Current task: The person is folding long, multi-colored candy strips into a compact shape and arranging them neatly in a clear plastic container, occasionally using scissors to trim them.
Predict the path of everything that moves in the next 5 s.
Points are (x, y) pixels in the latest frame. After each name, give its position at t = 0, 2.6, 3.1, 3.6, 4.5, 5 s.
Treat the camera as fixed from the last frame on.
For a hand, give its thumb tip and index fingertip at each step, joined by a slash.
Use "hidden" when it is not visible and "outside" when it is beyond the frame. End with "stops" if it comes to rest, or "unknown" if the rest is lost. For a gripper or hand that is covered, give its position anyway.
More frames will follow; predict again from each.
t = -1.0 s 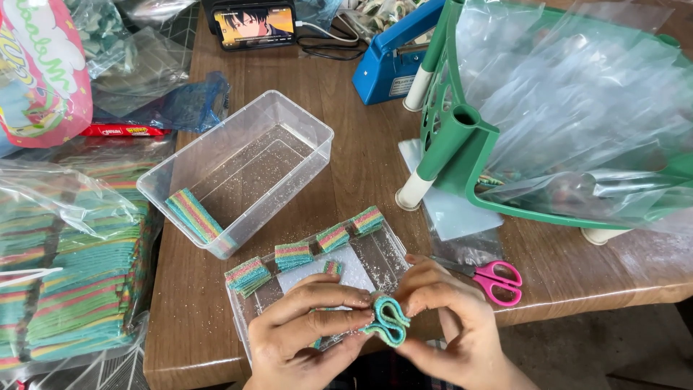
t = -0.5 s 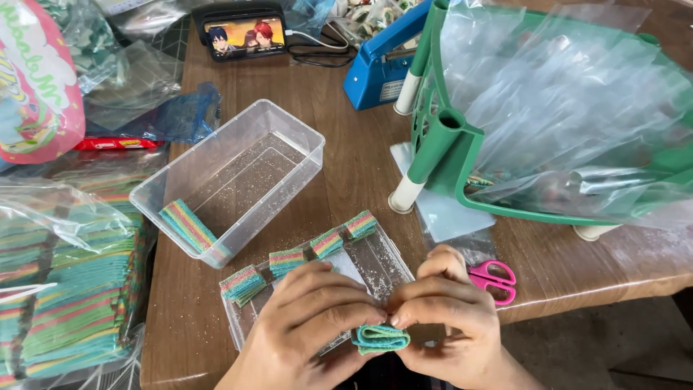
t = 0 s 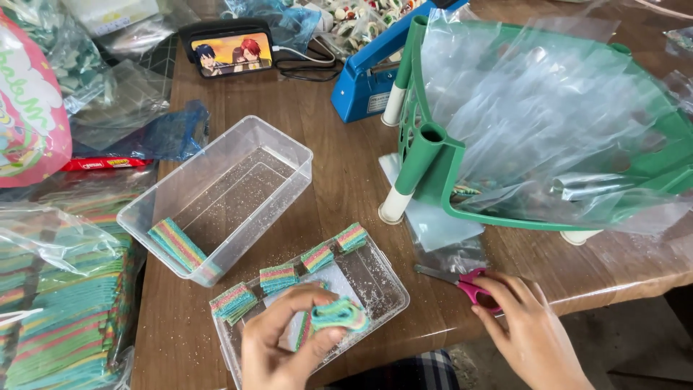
folded rainbow candy strips: (339, 317) (371, 330) (391, 373) (332, 358) (261, 340) (253, 329)
pink-handled scissors: (467, 284) (402, 378) (411, 386) outside (478, 272) (466, 264)
left hand: (342, 328)/(334, 303) (359, 345)/(366, 303) (376, 380)/(396, 359) outside (260, 348)/(255, 331) (248, 340)/(240, 330)
right hand: (477, 306)/(473, 279) (385, 362)/(389, 375) unknown

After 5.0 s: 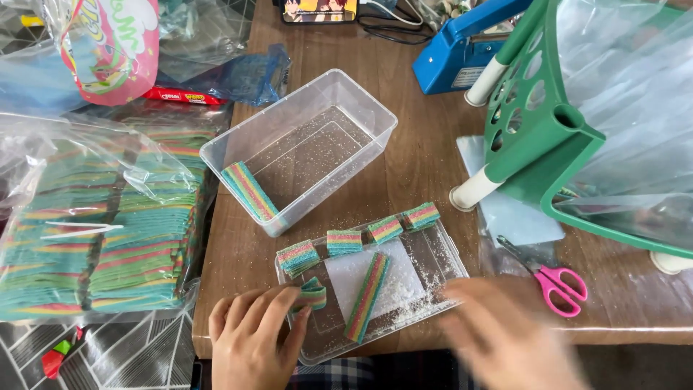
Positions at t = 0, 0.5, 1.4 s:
left hand: (303, 306)/(296, 294) (305, 324)/(299, 290) (294, 317)/(284, 294)
right hand: (445, 318)/(444, 293) (326, 323)/(322, 296) (325, 322)/(322, 277)

